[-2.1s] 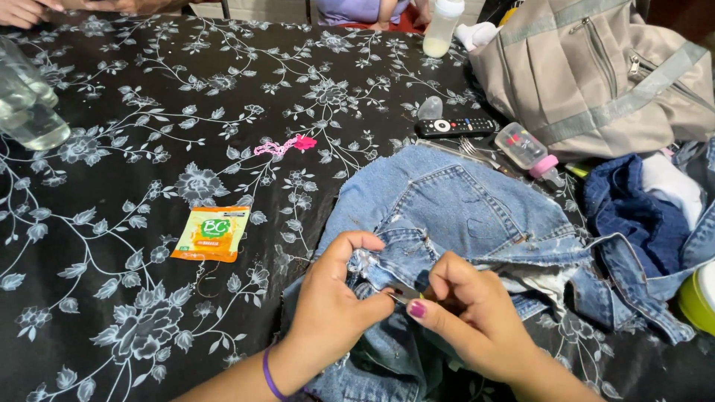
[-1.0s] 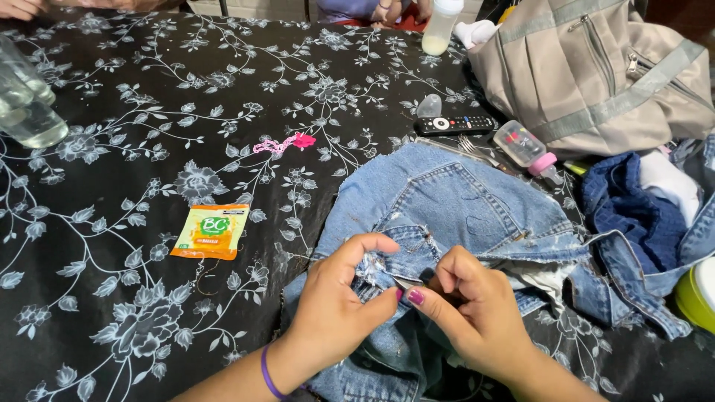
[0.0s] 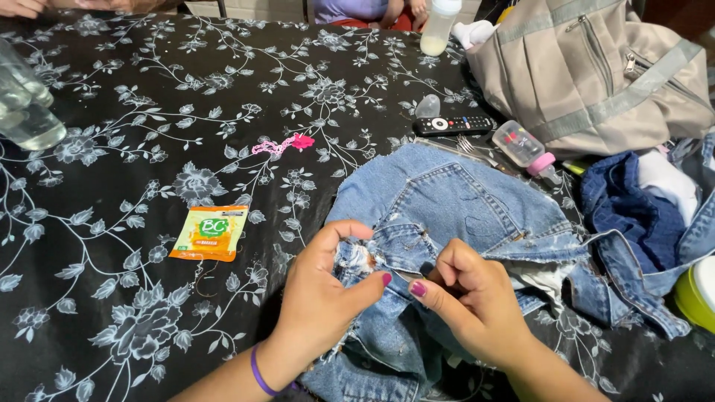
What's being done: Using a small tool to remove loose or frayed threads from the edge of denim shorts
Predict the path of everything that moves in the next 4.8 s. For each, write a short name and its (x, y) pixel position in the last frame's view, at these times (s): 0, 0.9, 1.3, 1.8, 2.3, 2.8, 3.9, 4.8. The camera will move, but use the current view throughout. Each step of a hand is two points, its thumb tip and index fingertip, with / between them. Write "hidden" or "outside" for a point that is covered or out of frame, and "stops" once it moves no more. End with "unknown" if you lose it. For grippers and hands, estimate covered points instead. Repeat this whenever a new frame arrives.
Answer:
left hand: (382, 276)/(369, 239) (379, 271)/(360, 246) (380, 273)/(360, 250) (376, 268)/(356, 247) (381, 272)/(357, 253) (383, 274)/(358, 256) (387, 285)/(362, 262) (387, 285)/(359, 263)

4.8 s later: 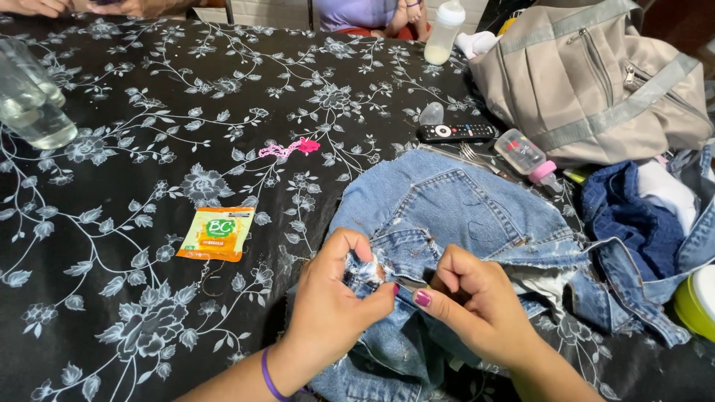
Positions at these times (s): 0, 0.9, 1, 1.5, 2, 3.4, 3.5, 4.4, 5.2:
yellow-handled thread snips: (417, 286) (415, 283) (415, 284) (416, 282) (425, 297) (428, 295) (429, 291) (451, 284) (417, 285)
left hand: (392, 287)/(365, 265) (387, 281)/(361, 263) (388, 283)/(362, 264) (388, 281)/(361, 263) (393, 282)/(374, 264) (398, 295)/(382, 274) (397, 293)/(380, 273) (397, 271)/(388, 257) (398, 276)/(390, 266)
right hand: (417, 293)/(458, 297) (415, 290)/(453, 296) (414, 289)/(452, 296) (418, 286)/(458, 301) (407, 292)/(404, 268) (415, 282)/(409, 279) (419, 281)/(410, 278) (437, 290)/(438, 289) (424, 290)/(434, 302)

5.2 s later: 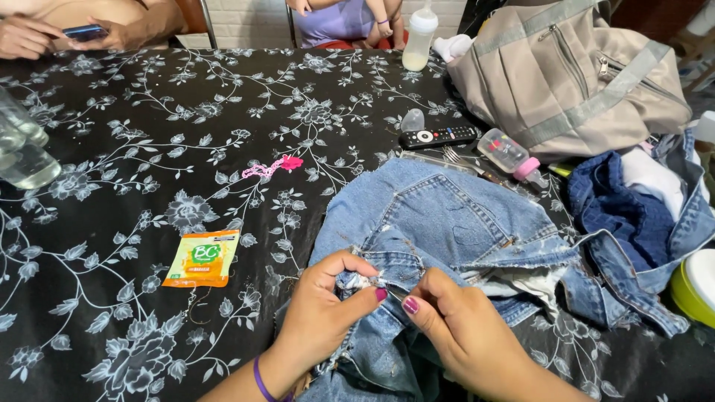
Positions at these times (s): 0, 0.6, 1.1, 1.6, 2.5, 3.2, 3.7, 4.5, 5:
yellow-handled thread snips: (402, 297) (398, 295) (399, 292) (401, 287) (405, 315) (414, 291) (406, 311) (415, 305) (420, 338)
left hand: (382, 290)/(374, 280) (379, 293)/(378, 282) (383, 292)/(387, 278) (379, 291)/(384, 273) (393, 310)/(395, 280) (390, 297)/(393, 278) (375, 298)/(384, 288) (373, 294)/(375, 298) (369, 284)/(370, 293)
right hand: (409, 302)/(421, 313) (403, 297)/(420, 314) (404, 295)/(423, 311) (407, 293)/(426, 309) (396, 305)/(394, 291) (404, 288)/(400, 294) (394, 310)/(395, 298) (403, 298)/(398, 296) (408, 350)/(402, 322)

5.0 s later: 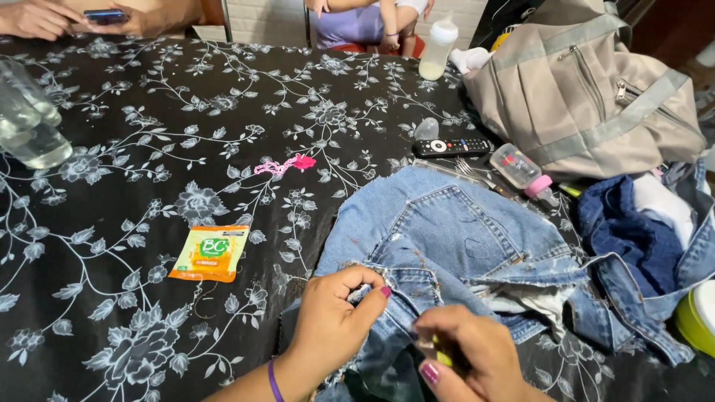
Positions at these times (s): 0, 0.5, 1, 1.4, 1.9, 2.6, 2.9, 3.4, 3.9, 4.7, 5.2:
light blue denim shorts: (422, 268) (423, 263) (422, 263) (416, 259) (418, 259) (415, 259) (414, 259) (411, 263) (411, 265) (414, 270) (414, 284)
yellow-handled thread snips: (435, 351) (407, 331) (413, 313) (414, 331) (419, 317) (421, 311) (417, 308) (415, 309) (417, 309) (417, 317) (427, 342)
left hand: (383, 290)/(383, 300) (379, 293)/(385, 297) (382, 290)/(387, 293) (387, 295)/(388, 300) (389, 298)/(391, 302) (390, 296)/(392, 299) (390, 298)/(393, 300) (387, 296)/(390, 298) (396, 309)/(400, 314) (389, 304)/(392, 301) (405, 336)/(407, 333)
right hand: (422, 362)/(416, 332) (409, 347)/(398, 308) (420, 322)/(402, 302) (430, 321)/(421, 328) (432, 323)/(418, 328) (440, 314)/(417, 328) (433, 310)/(414, 325) (434, 313)/(416, 330) (433, 307)/(416, 328) (431, 316)/(416, 337) (447, 339)/(423, 359)

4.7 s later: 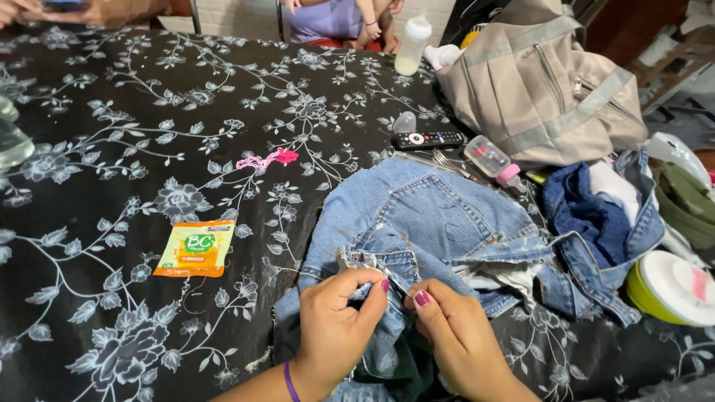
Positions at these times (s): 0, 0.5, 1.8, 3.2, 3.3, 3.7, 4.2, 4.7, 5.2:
light blue denim shorts: (402, 251) (404, 263) (405, 267) (399, 259) (400, 259) (399, 259) (399, 258) (402, 255) (404, 254)
yellow-handled thread snips: (406, 296) (417, 317) (414, 330) (417, 322) (419, 321) (443, 319) (442, 333) (456, 294) (459, 277)
left hand: (380, 284)/(383, 282) (397, 311)/(399, 309) (401, 322)/(398, 324) (397, 308)/(384, 298) (393, 301)/(380, 299) (394, 306)/(381, 309) (390, 306)/(389, 297) (384, 298)/(377, 295) (396, 301)/(400, 283)
right hand: (419, 293)/(406, 314) (435, 312)/(413, 333) (419, 342)/(417, 353) (426, 331)/(430, 365) (434, 327)/(428, 355) (415, 320)/(434, 321) (410, 304)/(431, 326) (406, 292)/(441, 305) (411, 290)/(445, 291)

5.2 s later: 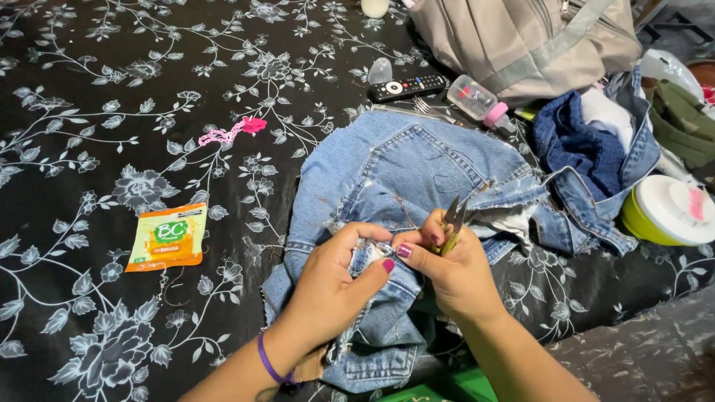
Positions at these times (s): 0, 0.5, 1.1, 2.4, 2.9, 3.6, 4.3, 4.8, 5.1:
yellow-handled thread snips: (451, 229) (459, 235) hidden (419, 286) (419, 289) (421, 291) (416, 291) (424, 300) (423, 297)
left hand: (386, 263)/(389, 244) (381, 260)/(385, 248) (386, 274)/(384, 258) (384, 282)/(389, 262) (388, 288)/(394, 265) (387, 286)/(390, 263) (389, 296)/(398, 272) (382, 286)/(389, 263) (387, 294)/(395, 270)
right hand: (401, 249)/(438, 245) (409, 252)/(442, 253) (447, 298)/(456, 337) (430, 288)/(451, 321) (431, 295)/(455, 326) (434, 299)/(448, 331) (426, 297)/(455, 324) (437, 307)/(449, 335) (433, 303)/(456, 331)

